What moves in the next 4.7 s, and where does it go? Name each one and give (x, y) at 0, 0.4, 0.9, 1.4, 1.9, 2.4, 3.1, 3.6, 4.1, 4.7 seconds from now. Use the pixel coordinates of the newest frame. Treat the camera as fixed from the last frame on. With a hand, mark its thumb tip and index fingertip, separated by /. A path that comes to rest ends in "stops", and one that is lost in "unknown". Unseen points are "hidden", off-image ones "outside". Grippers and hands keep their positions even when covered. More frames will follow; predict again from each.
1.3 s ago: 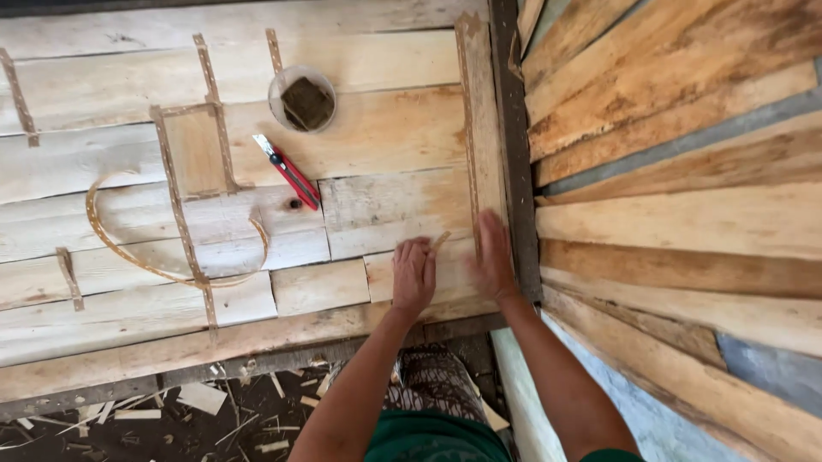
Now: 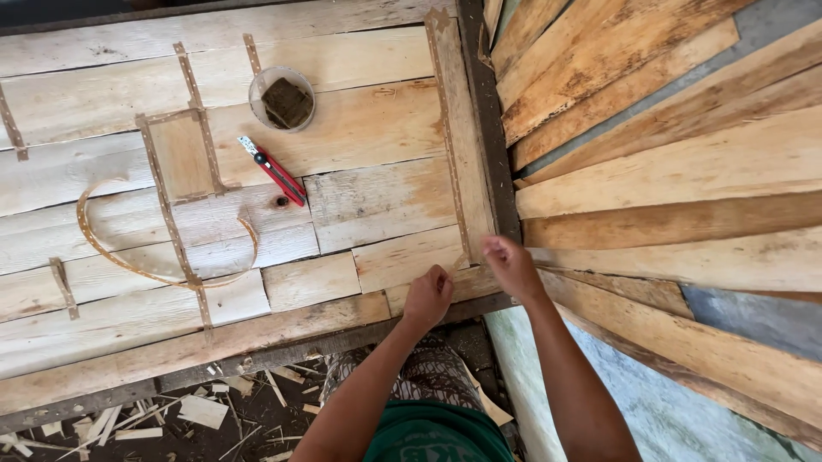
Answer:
short strip of brown paper tape: (459, 271) (467, 280) (466, 280) (379, 229) (292, 165) (261, 93) (254, 104) (281, 129) (388, 214) (470, 281)
left hand: (450, 279)/(444, 283) (458, 289)/(454, 289) (451, 286)/(449, 286) (369, 238)/(366, 233) (276, 175)/(275, 170) (247, 104)/(229, 99) (240, 118)/(230, 102) (243, 160)/(238, 143) (373, 233)/(373, 229) (475, 301)/(476, 309)
right hand: (486, 251)/(482, 240) (479, 268)/(480, 269) (483, 272)/(484, 270) (384, 248)/(386, 235) (302, 161)/(305, 157) (251, 103)/(294, 86) (257, 100)/(299, 96) (296, 91)/(302, 104) (404, 192)/(405, 194) (465, 260)/(471, 258)

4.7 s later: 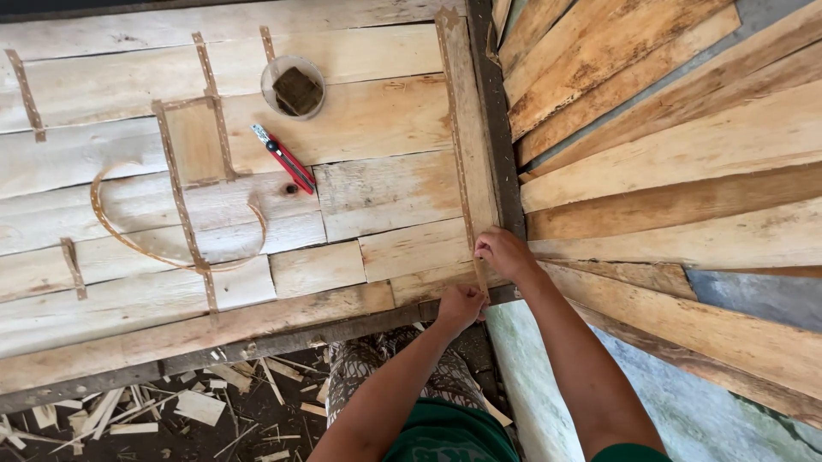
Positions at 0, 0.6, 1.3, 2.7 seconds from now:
left hand: (484, 294)/(485, 302) (480, 291)/(481, 297) (483, 292)/(483, 300) (411, 244)/(406, 230)
right hand: (476, 252)/(482, 250) (473, 252)/(480, 250) (472, 260)/(485, 244) (427, 220)/(445, 187)

